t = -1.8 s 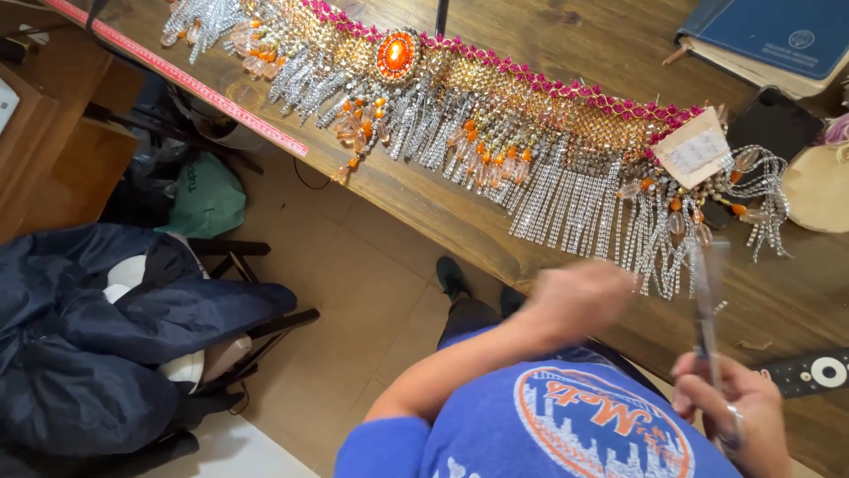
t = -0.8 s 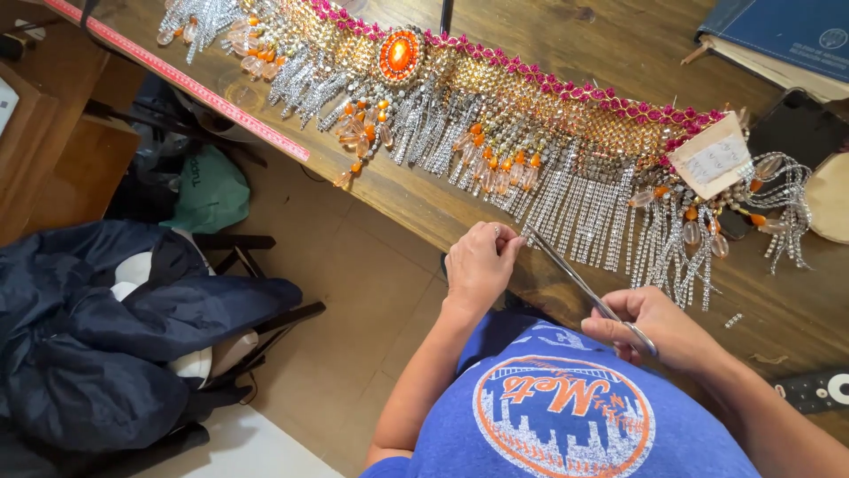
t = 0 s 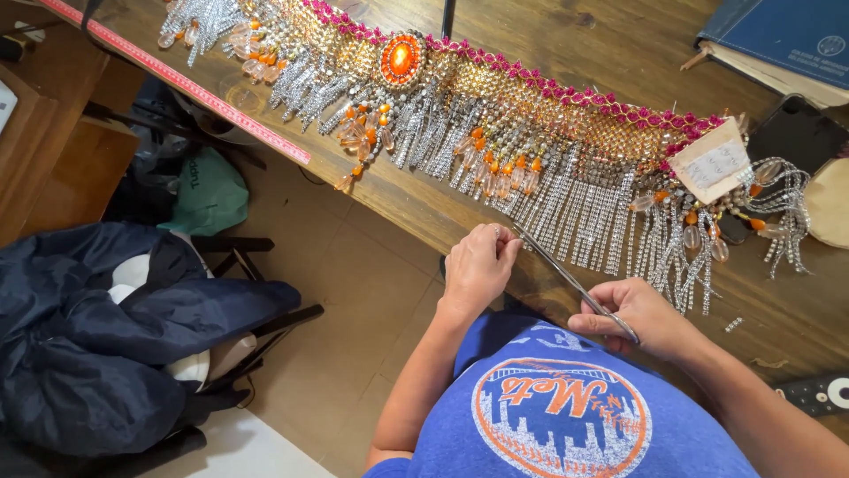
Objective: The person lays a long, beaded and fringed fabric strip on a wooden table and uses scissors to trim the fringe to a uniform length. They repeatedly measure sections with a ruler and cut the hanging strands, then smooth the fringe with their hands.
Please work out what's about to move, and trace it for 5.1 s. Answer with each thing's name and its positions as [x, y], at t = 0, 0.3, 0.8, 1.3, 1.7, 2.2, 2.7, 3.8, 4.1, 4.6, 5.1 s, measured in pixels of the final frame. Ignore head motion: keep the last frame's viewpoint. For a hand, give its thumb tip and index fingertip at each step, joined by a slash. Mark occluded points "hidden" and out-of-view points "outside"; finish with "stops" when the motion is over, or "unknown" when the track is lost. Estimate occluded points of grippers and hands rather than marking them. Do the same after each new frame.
metal scissors: [584, 293] [582, 295] [604, 311] [596, 310] [598, 311] [597, 307] [591, 304] [595, 300] [594, 298] [591, 296] [694, 318]
left hand: [515, 241]/[505, 251] [515, 242]/[505, 253] [503, 249]/[500, 249] [521, 252]/[514, 254] [517, 251]/[512, 254] [515, 251]/[511, 254] [513, 251]/[511, 253] [515, 247]/[515, 251] [514, 245]/[515, 250] [513, 248]/[515, 251] [524, 285]/[535, 283]
right hand: [567, 323]/[599, 330] [568, 328]/[604, 329] [599, 346]/[623, 356] [590, 340]/[605, 354] [595, 344]/[614, 357] [591, 338]/[613, 350] [583, 341]/[612, 344] [591, 341]/[620, 343] [590, 337]/[617, 340] [588, 337]/[619, 335] [676, 369]/[684, 365]

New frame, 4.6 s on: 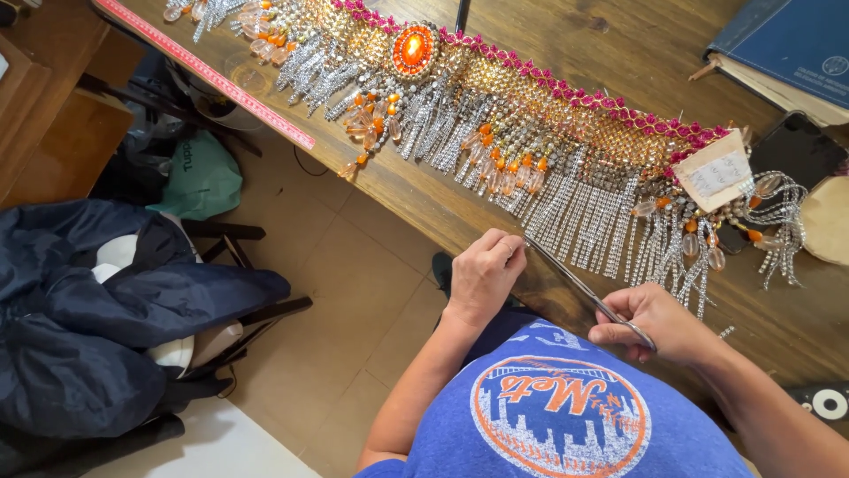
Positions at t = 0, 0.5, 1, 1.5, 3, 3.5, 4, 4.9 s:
metal scissors: [592, 296] [692, 323] [794, 346] [838, 381] [648, 331] [626, 318] [615, 322] [620, 310]
left hand: [517, 244]/[519, 247] [527, 281]/[538, 279] [699, 401]/[727, 361] [686, 366]/[729, 365] [491, 253]/[521, 233] [499, 245]/[566, 234] [541, 261]/[529, 255] [538, 250]/[532, 253]
right hand: [586, 337]/[617, 336] [672, 372]/[679, 368] [733, 366]/[749, 369] [757, 390]/[777, 399] [630, 376]/[649, 344] [618, 365]/[647, 345] [601, 361]/[625, 368] [611, 342]/[633, 353]

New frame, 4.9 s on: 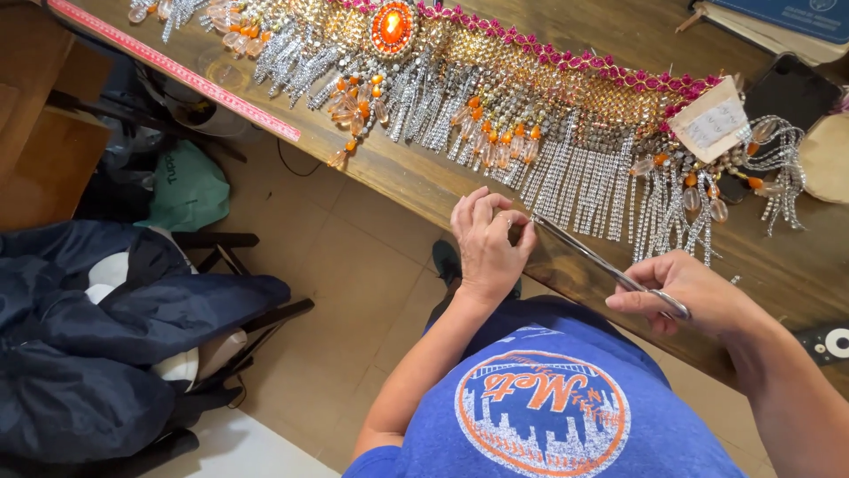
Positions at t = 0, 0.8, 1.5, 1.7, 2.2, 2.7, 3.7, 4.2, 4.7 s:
metal scissors: [613, 271] [607, 267] [611, 269] [609, 265] [608, 268] [606, 267] [605, 269] [597, 265] [596, 267]
right hand: [607, 304]/[629, 312] [606, 308]/[636, 307] [609, 306]/[633, 308] [607, 304]/[633, 306] [603, 308]/[632, 308] [599, 307]/[635, 306] [602, 308]/[630, 307] [591, 306]/[619, 304] [590, 309]/[628, 304]

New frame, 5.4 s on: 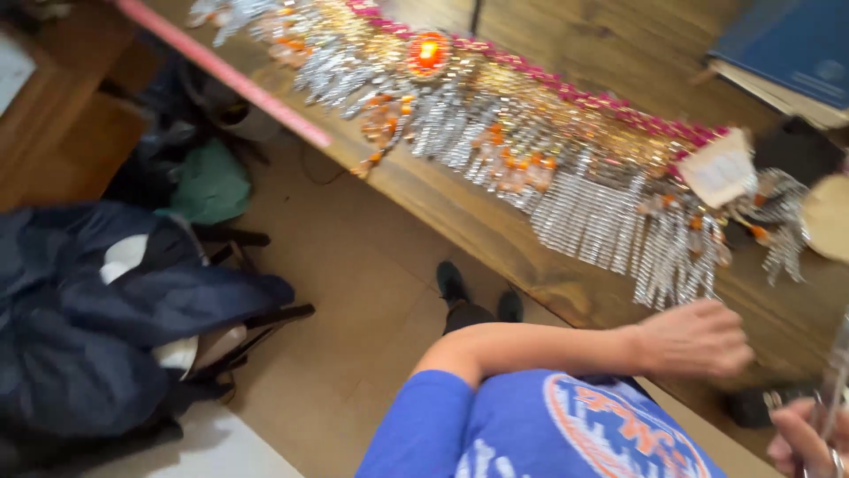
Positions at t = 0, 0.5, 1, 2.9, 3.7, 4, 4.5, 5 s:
metal scissors: [834, 385] [743, 312] [540, 212] hidden [649, 21] [559, 27] [414, 37] [391, 22]
beaded fringed fabric strip: [478, 113] [478, 113] [478, 113] [410, 154] [458, 86] [413, 64] stops
left hand: [733, 354]/[729, 356] [620, 299]/[637, 287] [284, 90]/[287, 70] outside outside [234, 26]/[242, 19] [212, 2]/outside outside
right hand: [775, 402]/[781, 413] [691, 356]/[700, 360] [494, 237]/[514, 233] [603, 164]/[624, 164] [604, 96]/[643, 63] unknown

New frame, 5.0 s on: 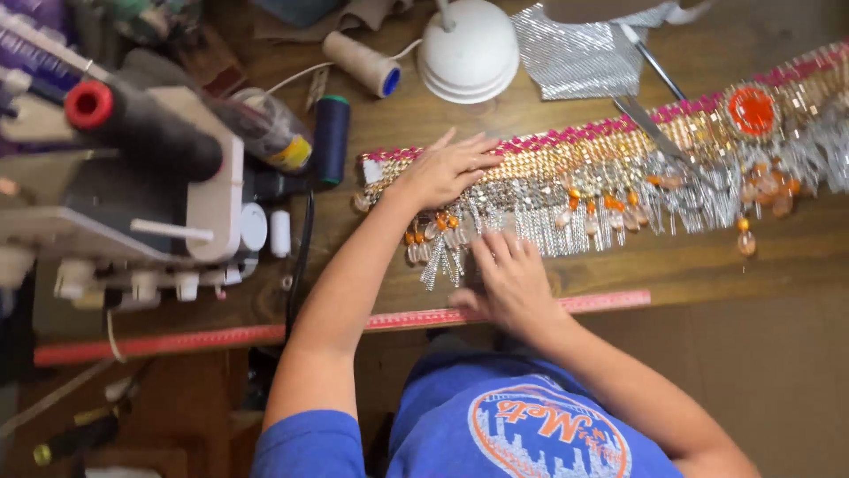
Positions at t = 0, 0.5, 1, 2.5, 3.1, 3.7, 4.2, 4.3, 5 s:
left hand: [485, 174]/[504, 163] [486, 178]/[503, 162] [493, 185]/[503, 173] [466, 195]/[472, 185] [468, 197]/[477, 196] [465, 200]/[475, 208] [466, 207]/[475, 215] [468, 209]/[476, 213] [478, 256]/[480, 262]
right hand: [453, 312]/[473, 245] [462, 335]/[485, 294] [479, 303]/[503, 283] [462, 287]/[470, 275] [478, 257]/[485, 234] [497, 265]/[503, 246] [499, 305]/[502, 292] [496, 299]/[500, 280] [506, 292]/[509, 277]

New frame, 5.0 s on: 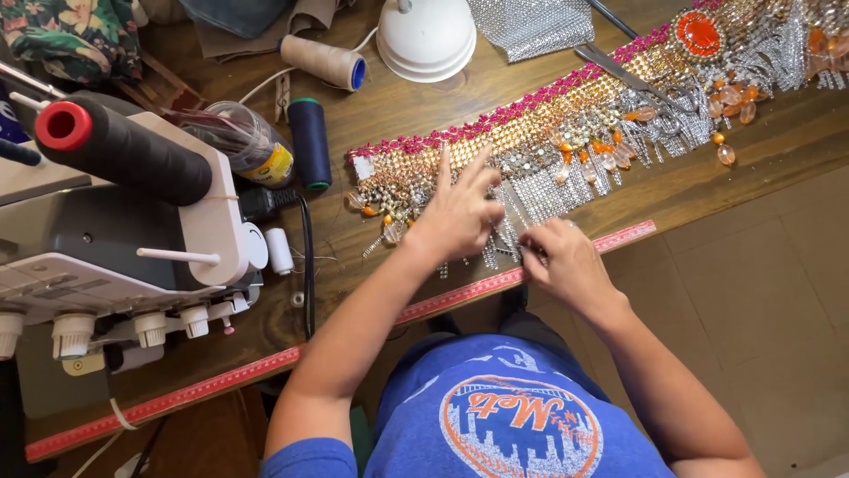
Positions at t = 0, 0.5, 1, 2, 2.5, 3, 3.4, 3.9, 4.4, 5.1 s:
left hand: [491, 223]/[494, 228] [482, 193]/[501, 176] [487, 180]/[481, 168] [489, 188]/[491, 177] [497, 173]/[497, 163] [491, 175]/[497, 167] [494, 174]/[500, 162] [492, 160]/[486, 154] [484, 162]/[487, 154] [480, 149]/[495, 139]
right hand: [523, 254]/[522, 239] [542, 233]/[527, 216] [521, 211]/[531, 207] [527, 232]/[526, 226] [516, 188]/[522, 193] [520, 188]/[520, 191] [522, 193]/[522, 187] [520, 217]/[523, 203] [534, 255]/[535, 240] [494, 173]/[497, 174]

